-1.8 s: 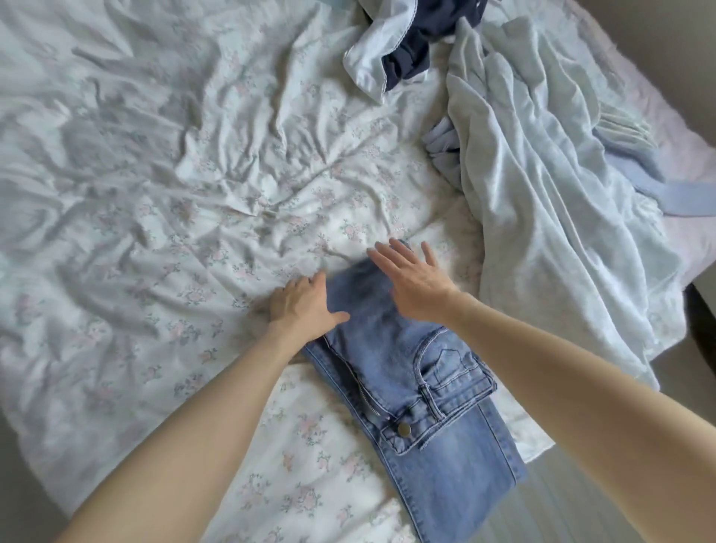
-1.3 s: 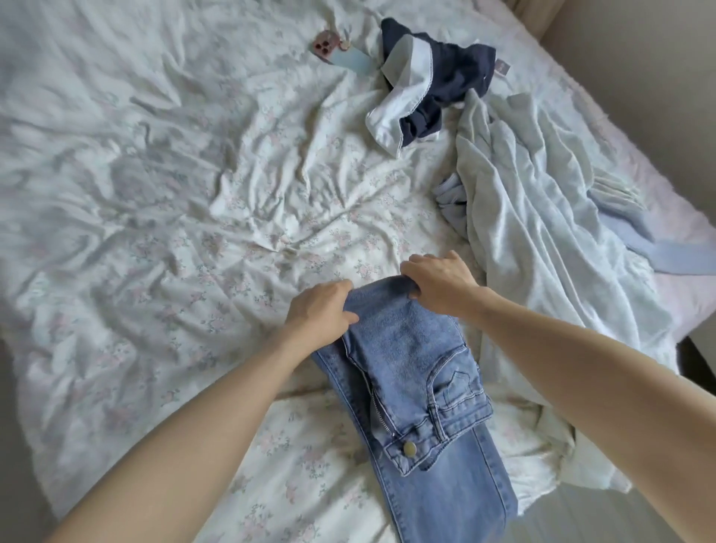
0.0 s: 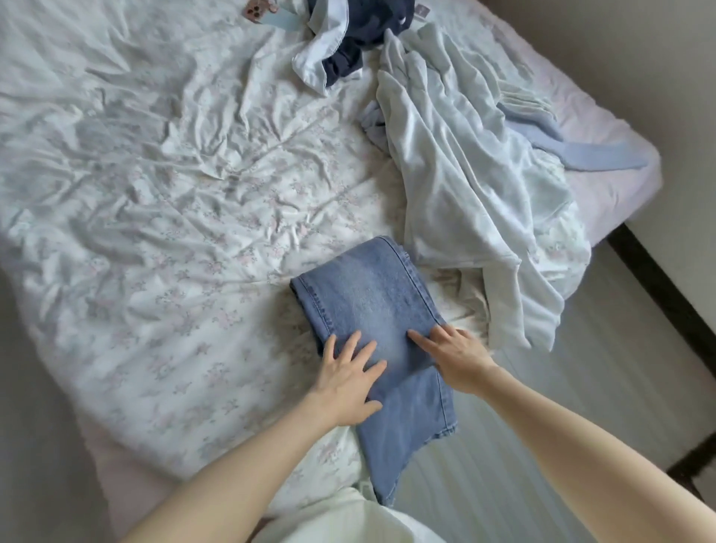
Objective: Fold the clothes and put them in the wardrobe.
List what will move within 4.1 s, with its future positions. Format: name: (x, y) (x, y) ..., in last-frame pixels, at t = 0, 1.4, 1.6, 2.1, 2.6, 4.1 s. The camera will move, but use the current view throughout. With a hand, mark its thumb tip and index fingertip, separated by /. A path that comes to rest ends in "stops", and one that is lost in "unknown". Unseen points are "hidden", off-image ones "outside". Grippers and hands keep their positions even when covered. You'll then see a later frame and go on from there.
blue denim jeans: (378, 341) (346, 251) (324, 219) (347, 274) (352, 279) (264, 259)
left hand: (378, 400)/(378, 357) (311, 185)/(291, 149) (289, 172)/(277, 129) (346, 333)/(344, 299) (331, 239)/(312, 216) (205, 197)/(126, 172)
right hand: (435, 361)/(407, 329) (350, 156)/(346, 135) (353, 141)/(350, 119) (410, 312)/(400, 298) (371, 261)/(381, 235) (343, 192)/(334, 130)

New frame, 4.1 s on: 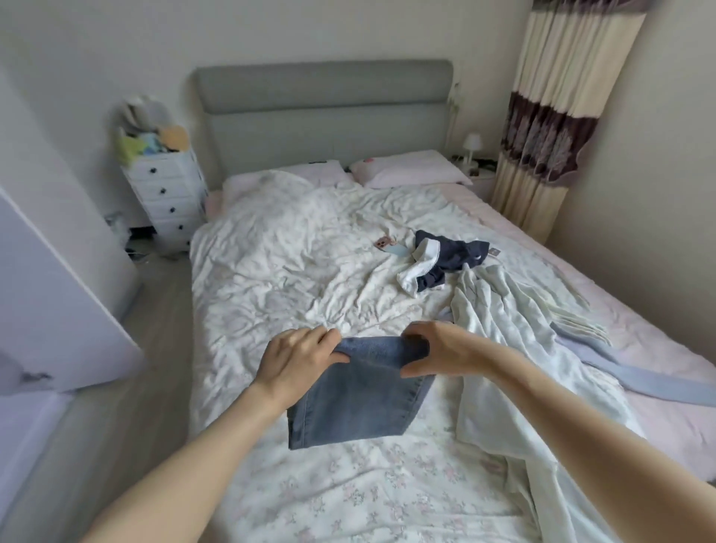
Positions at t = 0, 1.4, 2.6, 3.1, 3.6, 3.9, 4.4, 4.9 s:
blue denim jeans: (358, 392) outside hidden hidden hidden hidden hidden hidden
left hand: (342, 359)/(322, 346) outside unknown
right hand: (398, 370)/(401, 342) outside unknown

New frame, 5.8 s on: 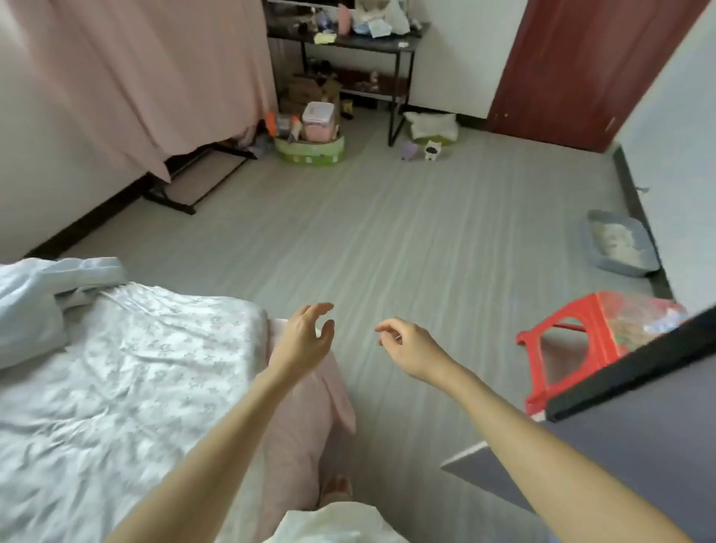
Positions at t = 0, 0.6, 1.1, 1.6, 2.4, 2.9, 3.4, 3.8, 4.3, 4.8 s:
light grey printed hoodie: (31, 308) (31, 308) (31, 308) (31, 308) outside outside outside (62, 49) (77, 129) outside
left hand: (328, 320)/(331, 304) (219, 196)/(216, 190) (135, 173)/(124, 171) (32, 253)/(11, 260) (0, 299)/(4, 293) outside outside outside outside outside
right hand: (381, 330)/(373, 328) (268, 188)/(265, 196) (185, 149)/(179, 159) (73, 203)/(69, 213) (6, 271)/(7, 263) outside outside outside outside outside

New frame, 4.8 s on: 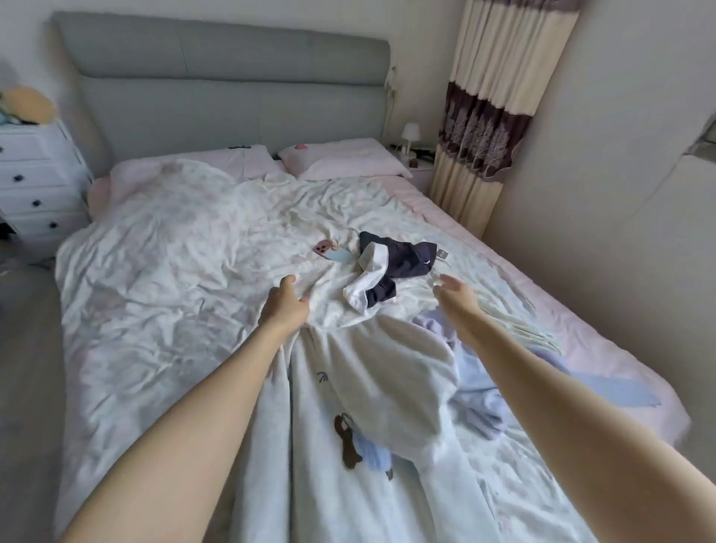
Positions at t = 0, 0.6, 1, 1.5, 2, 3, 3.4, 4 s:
light grey printed hoodie: (364, 448) (358, 460) (358, 450) (350, 403) (351, 442) (355, 450) (388, 438) (425, 416)
left hand: (303, 295)/(295, 278) (364, 416)/(360, 383) (370, 406)/(370, 381) (320, 296)/(318, 298) (346, 379)/(341, 357) (457, 453)/(464, 428) (492, 444)/(491, 395) (512, 387)/(503, 354)
right hand: (439, 293)/(431, 282) (420, 419)/(434, 409) (407, 385)/(408, 391) (375, 263)/(379, 256) (389, 390)/(397, 390) outside (593, 473)/(584, 468) (605, 402)/(613, 397)

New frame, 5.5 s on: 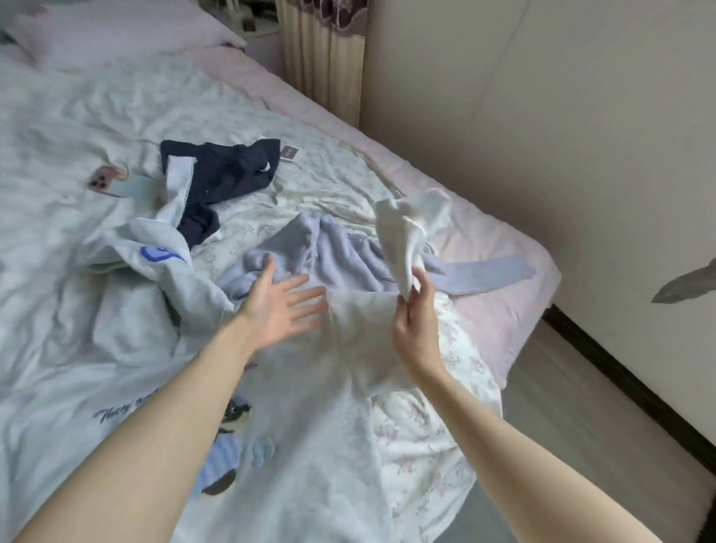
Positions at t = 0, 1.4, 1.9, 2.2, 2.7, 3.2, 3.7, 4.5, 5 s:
light grey printed hoodie: (229, 431) (177, 522) outside outside outside outside (148, 530) (202, 477) (212, 483)
left hand: (276, 255)/(312, 280) outside outside outside outside outside outside (60, 382)/(60, 396) (144, 453)/(137, 408)
right hand: (406, 301)/(411, 267) outside outside outside outside outside (195, 394)/(197, 383) (300, 359)/(298, 361) (294, 376)/(284, 343)

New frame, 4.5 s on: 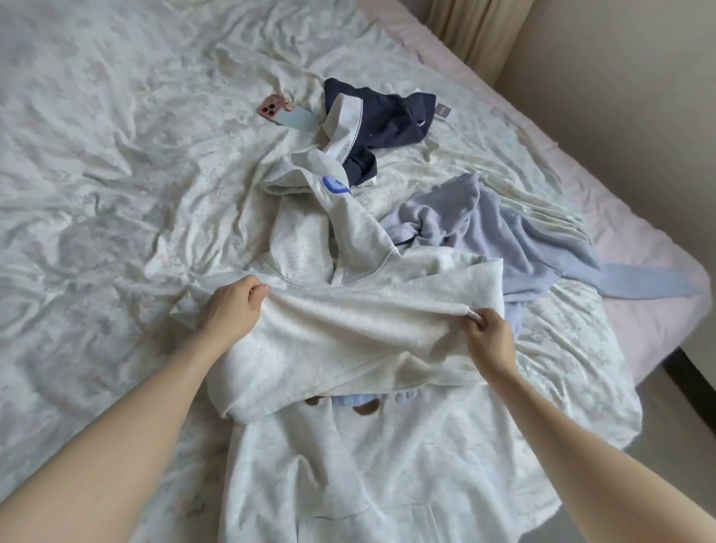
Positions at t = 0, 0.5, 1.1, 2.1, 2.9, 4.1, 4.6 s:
light grey printed hoodie: (364, 397) (366, 405) (359, 420) (320, 542) (333, 505) (339, 354) (350, 427)
left hand: (261, 282)/(255, 294) (313, 363)/(311, 322) (289, 457)/(233, 418) outside outside/(257, 535) (287, 209)/(277, 222) (225, 369)/(251, 368)
right hand: (464, 317)/(462, 319) (453, 331)/(448, 298) (363, 448)/(364, 408) outside outside (354, 206)/(356, 211) (459, 356)/(431, 355)

